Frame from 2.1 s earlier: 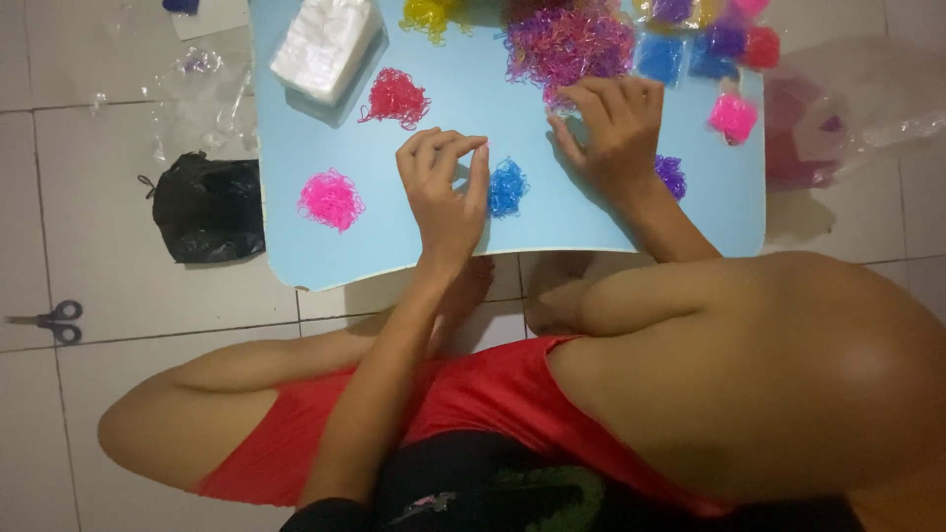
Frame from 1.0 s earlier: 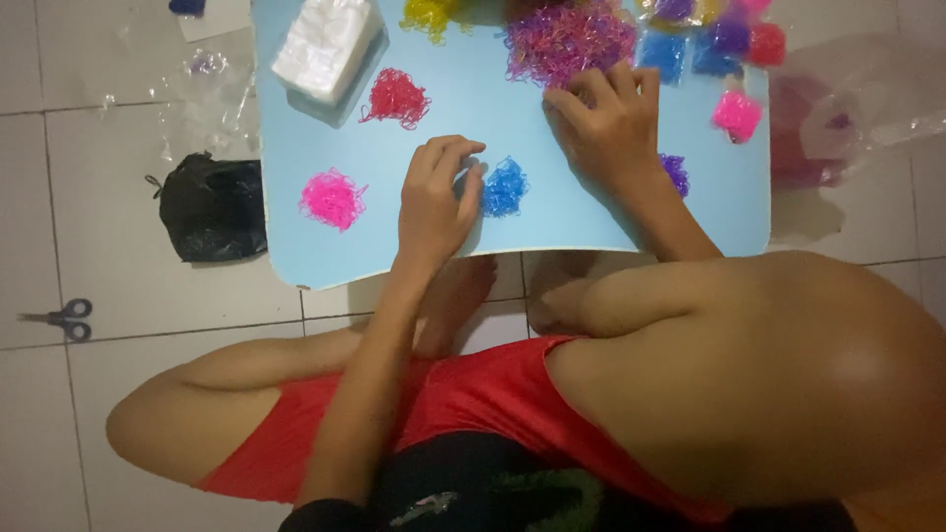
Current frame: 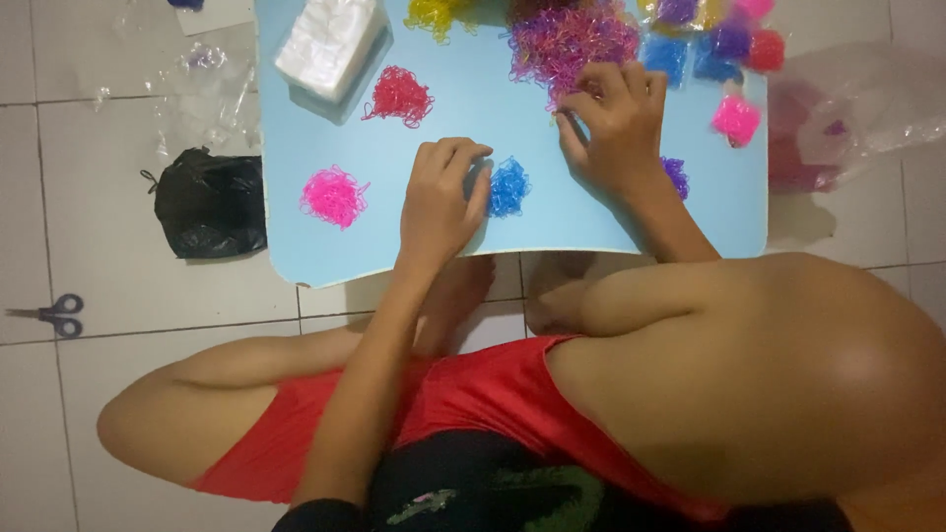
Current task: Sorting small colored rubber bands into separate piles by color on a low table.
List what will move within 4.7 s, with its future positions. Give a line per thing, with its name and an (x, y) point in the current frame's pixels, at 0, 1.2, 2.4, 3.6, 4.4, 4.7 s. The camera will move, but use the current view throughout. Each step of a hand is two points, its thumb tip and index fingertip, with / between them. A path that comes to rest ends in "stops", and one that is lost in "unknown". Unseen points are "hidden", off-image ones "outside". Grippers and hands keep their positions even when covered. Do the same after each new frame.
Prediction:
red rubber band: hidden hidden hidden (566, 130) (547, 135) (419, 100)
left hand: (484, 171)/(486, 153) (483, 173)/(486, 155) (484, 177)/(487, 156) (485, 177)/(489, 158) (540, 134)/(537, 131) (417, 102)/(415, 99)
right hand: (560, 108)/(563, 102) (564, 95)/(569, 92) (563, 127)/(562, 139) (573, 134)/(570, 128) (564, 122)/(563, 126) (607, 91)/(598, 87)

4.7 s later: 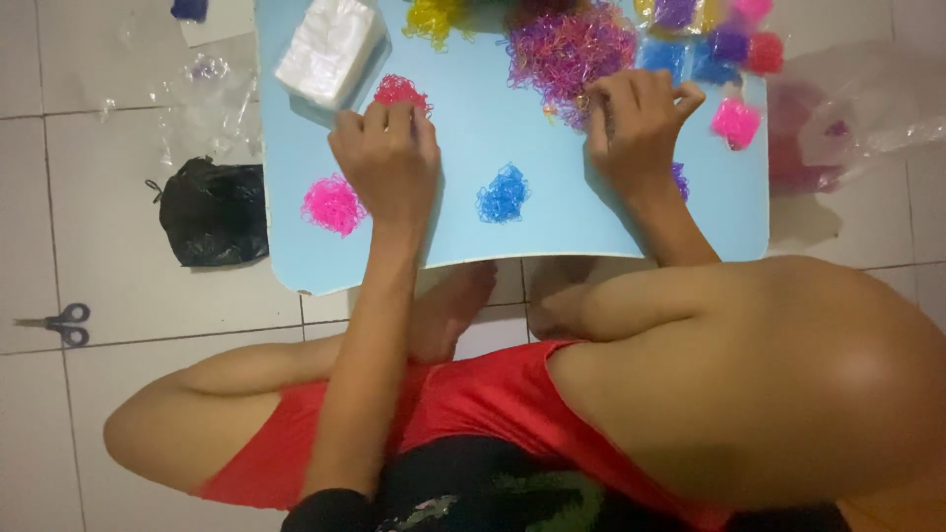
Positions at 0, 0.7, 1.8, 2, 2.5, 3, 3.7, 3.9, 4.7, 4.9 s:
yellow rubber band: (548, 109) (548, 109) (500, 85) (508, 89) (488, 49) (488, 49) (488, 49) (481, 32) (465, 58) (461, 64)
left hand: (412, 110)/(410, 107) (475, 145)/(477, 111) (493, 125)/(487, 74) (503, 134)/(503, 90) (485, 98)/(460, 41) (483, 86)/(449, 28) (485, 92)/(463, 33) (486, 85)/(473, 24) (481, 86)/(448, 29) (493, 136)/(467, 76)
right hand: (598, 96)/(589, 92) (538, 129)/(528, 118) (557, 126)/(547, 100) (559, 126)/(547, 102) (558, 128)/(548, 103) (558, 129)/(548, 106) (560, 123)/(551, 102) (558, 125)/(550, 104) (559, 125)/(551, 103) (561, 120)/(556, 98)

